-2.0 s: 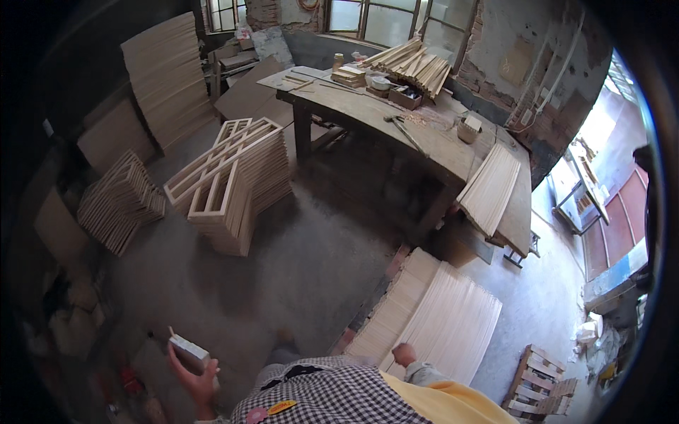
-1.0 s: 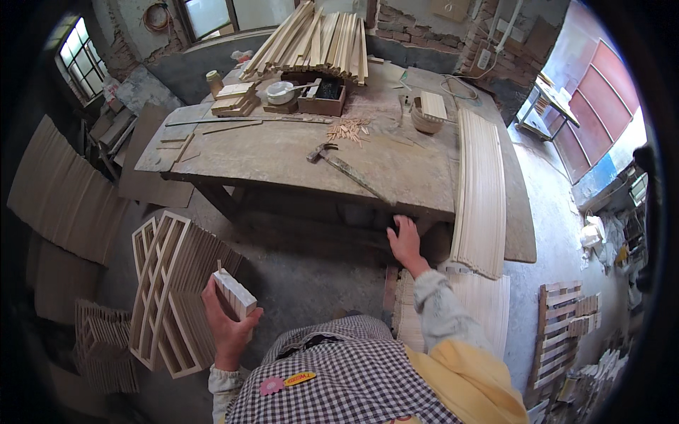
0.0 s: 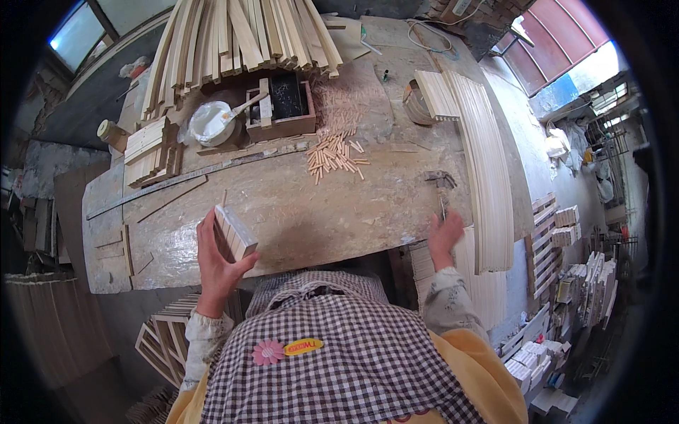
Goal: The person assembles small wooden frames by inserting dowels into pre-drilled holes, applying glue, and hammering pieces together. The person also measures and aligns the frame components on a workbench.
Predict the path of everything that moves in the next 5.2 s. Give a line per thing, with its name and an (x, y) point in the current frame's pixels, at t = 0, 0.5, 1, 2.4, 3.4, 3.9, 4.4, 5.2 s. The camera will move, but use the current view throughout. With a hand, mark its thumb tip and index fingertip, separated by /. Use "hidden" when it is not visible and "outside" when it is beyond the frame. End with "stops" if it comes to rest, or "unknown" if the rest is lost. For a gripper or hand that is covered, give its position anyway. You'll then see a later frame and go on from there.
bundle of short wooden pieces: (233, 235) (265, 201) (286, 191) (290, 191) (287, 192) (290, 192) (285, 195) (284, 187)
small wooden dowel: hidden (360, 152) (299, 164) (297, 165) (291, 166) (298, 169) (289, 172) (291, 164)
small wooden dowel: hidden hidden hidden hidden (339, 167) (305, 184) (299, 185) (301, 178)
small wooden dowel: hidden hidden hidden hidden hidden hidden (355, 174) (304, 183)
left hand: (256, 256)/(214, 210) (284, 227)/(247, 177) (301, 220)/(269, 161) (303, 218)/(274, 163) (298, 218)/(269, 168) (300, 217)/(275, 163) (295, 219)/(267, 171) (293, 210)/(268, 160)
right hand: (436, 216)/(448, 211) (364, 167)/(363, 163) (308, 160)/(305, 159) (312, 167)/(309, 169) (335, 174)/(332, 168) (307, 180)/(309, 184) (354, 176)/(359, 170) (307, 177)/(309, 182)

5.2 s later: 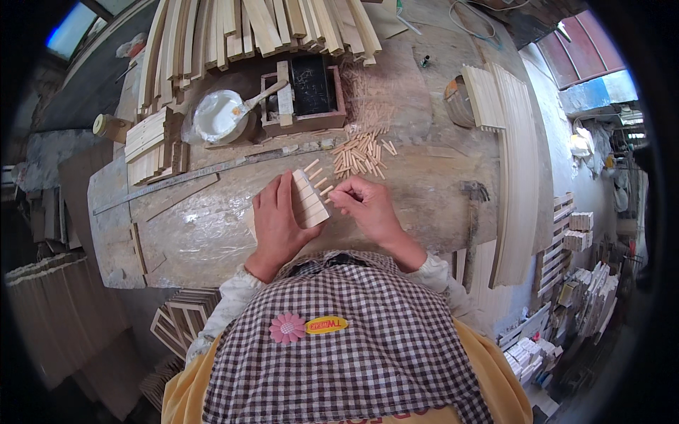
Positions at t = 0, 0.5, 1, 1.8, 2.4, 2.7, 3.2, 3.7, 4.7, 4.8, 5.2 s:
bundle of short wooden pieces: (307, 200) (307, 202) (301, 194) (287, 201) (278, 204) (290, 199) (324, 213) (333, 210) (337, 214) (338, 216) (278, 187)
claw hammer: (472, 220) (472, 220) (472, 220) (472, 220) (472, 220) (473, 217) (397, 201) (407, 188) (456, 209) (458, 213) (451, 191)
small wooden dowel: (315, 174) (311, 177) (303, 166) (288, 174) hidden hidden hidden hidden hidden hidden hidden
small wooden dowel: (320, 182) (316, 184) (308, 173) (293, 180) hidden hidden hidden hidden hidden hidden hidden
small wooden dowel: (326, 191) (322, 191) (314, 180) (299, 186) hidden hidden hidden hidden hidden hidden hidden
small wooden dowel: (330, 199) (327, 198) (321, 186) (305, 191) hidden hidden hidden hidden hidden hidden hidden
small wooden dowel: hidden (380, 172) (336, 187) (311, 198) hidden hidden hidden hidden hidden hidden hidden
left hand: (316, 224)/(288, 171) (318, 227)/(287, 176) (319, 220)/(283, 169) (305, 222)/(267, 179) (298, 224)/(261, 177) (309, 233)/(283, 167) (327, 245)/(331, 181) (334, 245)/(334, 177) (338, 245)/(338, 179) (340, 243)/(338, 180) (300, 221)/(263, 160)
right hand: (333, 193)/(335, 198) (379, 164)/(386, 160) (344, 183)/(339, 181) (334, 200)/(327, 193) (437, 179)/(444, 175) (463, 226)/(474, 230) (426, 213)/(429, 194) (424, 208)/(421, 180) (447, 222)/(463, 217) (449, 223)/(465, 222) (309, 122)/(315, 87)

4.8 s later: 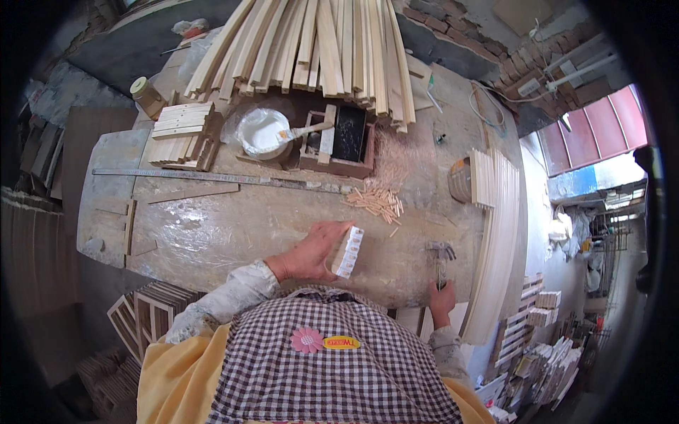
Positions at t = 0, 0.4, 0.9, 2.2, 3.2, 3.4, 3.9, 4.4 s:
bundle of short wooden pieces: (346, 252) (304, 213) (257, 192) (255, 190) (253, 219) (252, 215) (257, 207) (255, 201)
claw hammer: (440, 272) (439, 253) stops
glue brush: (304, 130) (304, 130) (306, 128) (273, 140) (292, 159) (306, 155) (282, 178) (278, 199)
left hand: (341, 277)/(354, 221) (318, 248)/(295, 184) (273, 216)/(242, 173) (275, 210)/(257, 156) (254, 196)/(276, 185) (239, 186)/(275, 185) (233, 169)/(274, 171) (230, 164)/(272, 165)
right hand: (430, 281)/(443, 283) (340, 164)/(353, 136) (312, 127)/(319, 124) (273, 141)/(275, 139) (304, 155)/(298, 155) (314, 155)/(308, 155) (287, 184)/(283, 175) (289, 211)/(280, 199)

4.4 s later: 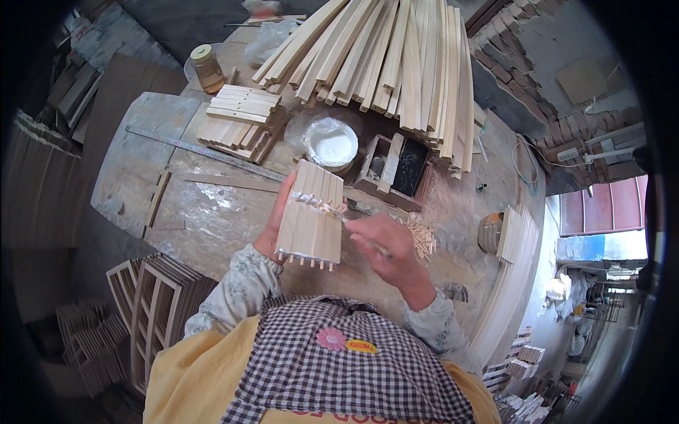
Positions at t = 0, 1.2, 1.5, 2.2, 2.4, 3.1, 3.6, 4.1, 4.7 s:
bundle of short wooden pieces: (313, 214) (306, 183) (300, 183) (338, 198) (335, 193) (308, 193) (421, 202) (513, 227) (518, 233)
glue brush: (351, 226) (325, 238) (384, 228) (390, 181) (375, 209) (372, 152) stops
left hand: (296, 170)/(338, 183) (266, 155)/(305, 152) (255, 153)/(295, 149) (342, 222)/(344, 152) (342, 218)/(339, 149) (292, 182)/(315, 161) (368, 207)/(366, 170) (346, 221)/(347, 200) (335, 221)/(338, 203)
right hand: (355, 238)/(352, 226) (334, 267)/(322, 256) (381, 251)/(378, 236) (394, 169)/(387, 188) (374, 198)/(365, 210) (365, 178)/(364, 174) (400, 247)/(444, 207) (507, 251)/(530, 220) (474, 289)/(490, 281)

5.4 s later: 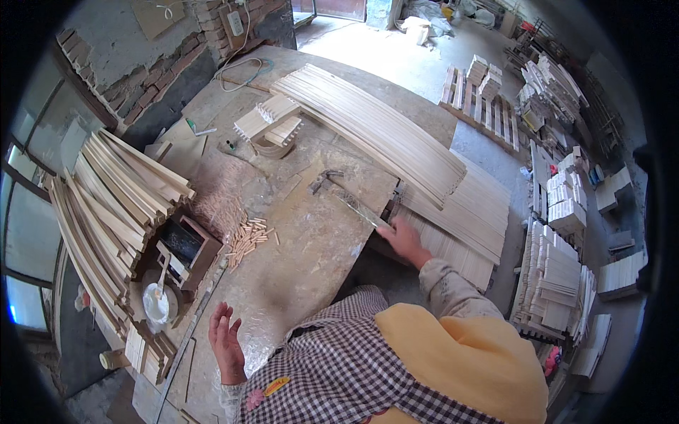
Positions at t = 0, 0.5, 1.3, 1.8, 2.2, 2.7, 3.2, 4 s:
claw hammer: (352, 201) (352, 201) (352, 201) (352, 201) (352, 195) (367, 179) hidden hidden
pair of long drilled wooden slats: (355, 143) (353, 137) (355, 142) (362, 140) (343, 102) (345, 127) (320, 173) (250, 340)
left hand: (223, 319)/(221, 305) (261, 298)/(257, 285) (373, 216)/(381, 218) (361, 154)/(381, 155) (341, 97)/(361, 95) (342, 113)/(362, 123) (319, 229)/(316, 212) (255, 374)/(246, 364)
right hand: (381, 231)/(393, 223) (418, 200)/(424, 186) (384, 230)/(392, 213) (381, 225)/(390, 215) (368, 232)/(378, 233) (378, 203)/(388, 196) (321, 156)/(321, 148) (289, 277)/(280, 271)

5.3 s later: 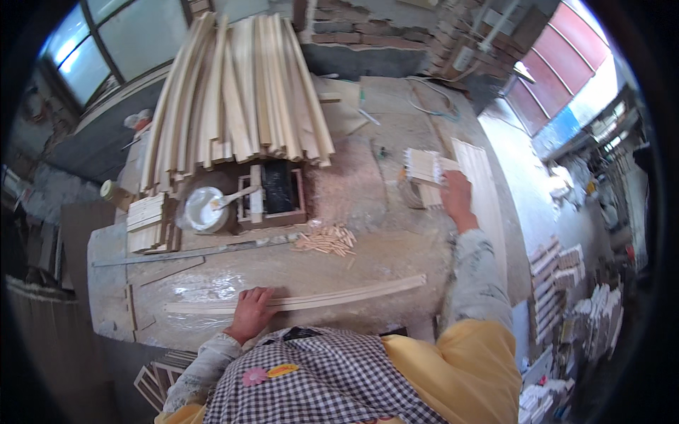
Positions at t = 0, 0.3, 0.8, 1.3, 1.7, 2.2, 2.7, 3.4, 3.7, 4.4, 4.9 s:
long wooden slat: (217, 90) (217, 90) (217, 90) (199, 110) (204, 190) (182, 234) (195, 248) (333, 319) (401, 394) (359, 377) (363, 396)
short wooden piece with dowels: hidden hidden (435, 228) (374, 264) (326, 261) (309, 307) (313, 324) (384, 389) (373, 379) (356, 361) (347, 352)
short wooden piece with dowels: hidden hidden (442, 228) (385, 264) (336, 261) (321, 321) (325, 336) (405, 378) (399, 380) (355, 359) (337, 361)
left hand: (272, 313)/(272, 290) (264, 282)/(262, 258) (226, 143)/(212, 130) (236, 217)/(243, 203) (226, 178)/(244, 183) (175, 195)/(189, 200) (183, 206)/(202, 211) (332, 295)/(350, 284) (361, 365)/(370, 359) (344, 362)/(351, 357) (326, 388)/(334, 378)
right hand: (444, 192)/(443, 175) (441, 190)/(443, 177) (427, 235)/(432, 223) (375, 270)/(366, 267) (331, 277)/(324, 268) (301, 318)/(301, 313) (304, 332)/(303, 330) (390, 379)/(389, 378) (398, 386)/(395, 378) (359, 372)/(365, 363) (351, 374)/(352, 364)

